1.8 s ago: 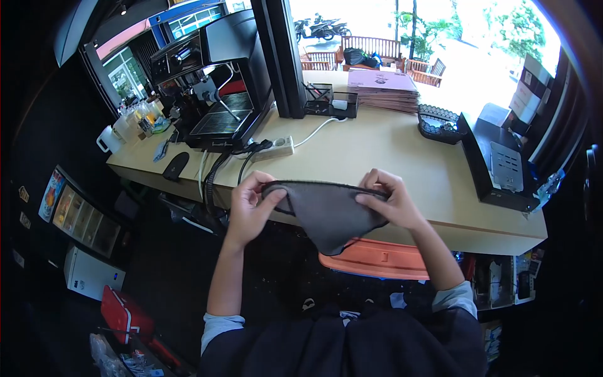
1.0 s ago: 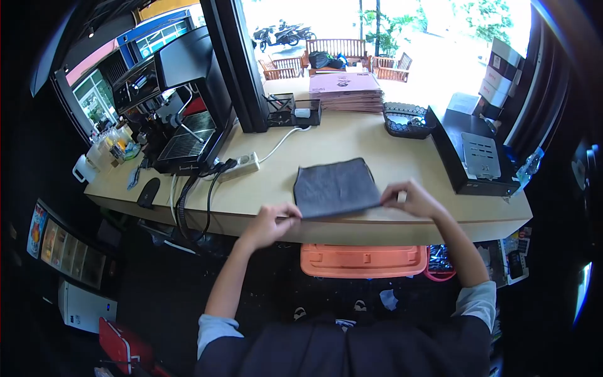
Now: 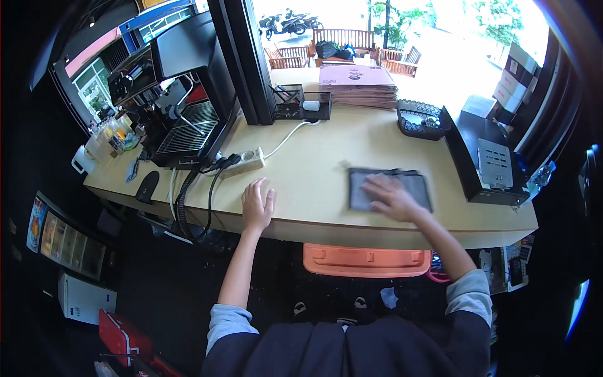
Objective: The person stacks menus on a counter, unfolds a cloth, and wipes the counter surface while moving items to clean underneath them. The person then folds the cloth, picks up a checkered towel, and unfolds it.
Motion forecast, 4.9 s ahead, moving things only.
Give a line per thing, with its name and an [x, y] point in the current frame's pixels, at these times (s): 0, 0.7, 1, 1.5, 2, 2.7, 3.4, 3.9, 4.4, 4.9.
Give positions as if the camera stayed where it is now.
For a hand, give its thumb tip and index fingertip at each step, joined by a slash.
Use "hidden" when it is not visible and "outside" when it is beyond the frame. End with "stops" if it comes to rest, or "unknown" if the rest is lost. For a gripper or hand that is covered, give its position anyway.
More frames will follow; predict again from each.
dark gray cloth: [388, 190] [358, 179] [399, 168] [404, 172] [404, 172] [404, 172] [404, 172] [425, 165] [326, 163] [301, 192]
metal service bell: [432, 121] [432, 121] [432, 121] [431, 122] [427, 111] [384, 122] stops
left hand: [273, 190]/[264, 179] [274, 192]/[259, 177] [287, 188]/[271, 171] [396, 148]/[388, 135] [396, 147]/[386, 137] [395, 147]/[387, 137] [395, 145]/[387, 138] [347, 144]/[342, 134] [229, 215]/[218, 206] [244, 173]/[241, 152]
right hand: [373, 207]/[366, 186] [345, 191]/[342, 172] [382, 168]/[389, 155] [432, 117]/[434, 110] [423, 112]/[425, 101] [387, 125]/[382, 117] [415, 133]/[409, 125] [415, 158]/[416, 143] [299, 156]/[305, 139] [278, 196]/[275, 176]

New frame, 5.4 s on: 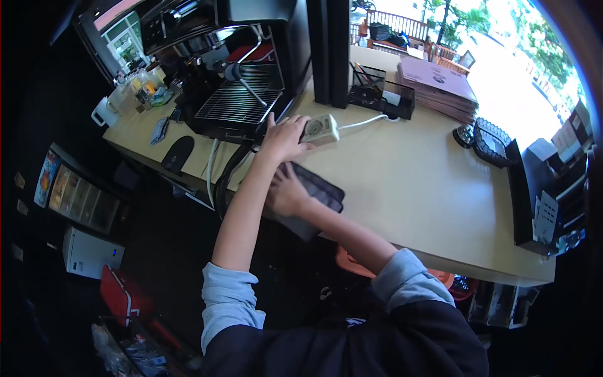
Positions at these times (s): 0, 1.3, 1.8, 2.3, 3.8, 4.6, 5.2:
dark gray cloth: [307, 198] [531, 271] [535, 275] [546, 276] [547, 271] [533, 268] [492, 230]
white power strip: [312, 132] [313, 153] stops
left hand: [311, 147]/[307, 119] [530, 262]/[539, 249] [570, 260]/[576, 243] [582, 244]/[583, 224] [571, 252]/[575, 233] [540, 289]/[548, 281] [411, 293]/[410, 276]
right hand: [266, 198]/[262, 182] [532, 273]/[537, 262] [533, 280]/[539, 269] [548, 281]/[552, 272] [551, 264]/[554, 256] [522, 278]/[530, 265] [495, 212]/[499, 201]

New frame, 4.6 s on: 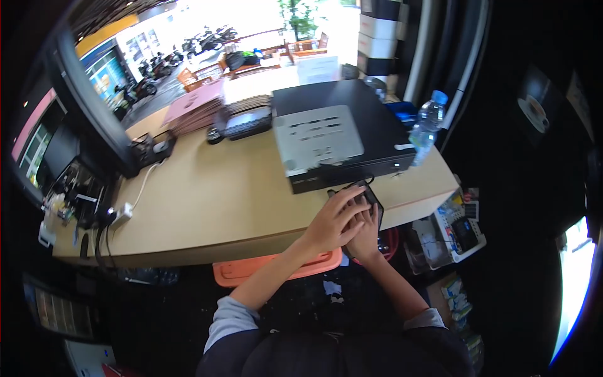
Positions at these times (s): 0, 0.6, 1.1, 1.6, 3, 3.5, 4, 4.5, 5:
dark gray cloth: [366, 200] [274, 195] [195, 195] [165, 240] [186, 317] [159, 324] [148, 322] [141, 314] [139, 221]
left hand: [360, 224]/[366, 206] [163, 281]/[150, 268] [140, 258]/[128, 248] [139, 252]/[131, 243] [180, 306]/[184, 299] [144, 301]/[140, 296] [133, 302]/[128, 298] [113, 281]/[108, 278] [119, 249]/[118, 246]
right hand: [342, 223]/[345, 201] [256, 178]/[265, 164] [176, 193]/[174, 180] [156, 259]/[143, 240] [201, 323]/[201, 286] [169, 323]/[165, 310] [170, 334]/[167, 328] [177, 308]/[174, 302] [197, 234]/[193, 229]

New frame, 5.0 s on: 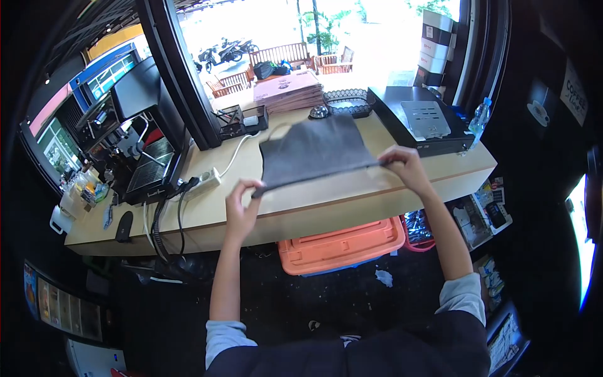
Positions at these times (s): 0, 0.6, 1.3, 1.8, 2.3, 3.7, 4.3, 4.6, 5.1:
dark gray cloth: [316, 153] [313, 185] [317, 177] [405, 239] [458, 336] [538, 268] [550, 255] [555, 242] [531, 206]
left hand: [261, 191]/[260, 188] [264, 182]/[257, 179] [272, 192]/[269, 190] [349, 205]/[351, 201] [459, 315]/[469, 316] [539, 253]/[540, 249] [549, 241]/[550, 236] [553, 222]/[552, 222] [524, 189]/[525, 192]
right hand: [384, 166]/[381, 161] [350, 158]/[349, 148] [362, 177]/[362, 174] [427, 262]/[445, 247] [472, 341]/[479, 336] [534, 287]/[537, 287] [551, 271]/[555, 271] [564, 247]/[570, 244] [541, 208]/[541, 200]

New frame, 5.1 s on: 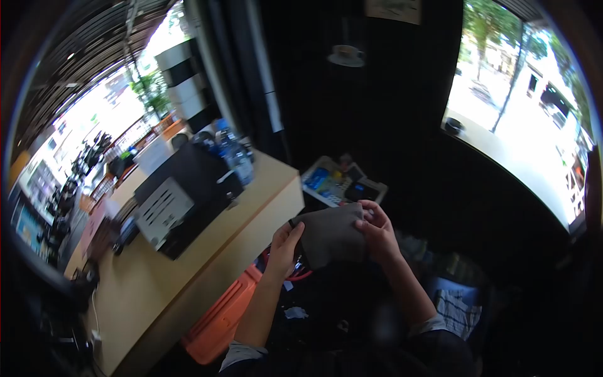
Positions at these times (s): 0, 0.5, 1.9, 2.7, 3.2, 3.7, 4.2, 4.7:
dark gray cloth: [330, 236] [177, 335] hidden hidden hidden hidden hidden hidden
left hand: [300, 224]/[310, 221] [144, 336]/[148, 332] unknown
right hand: [357, 223]/[358, 203] [174, 325]/[172, 311] unknown

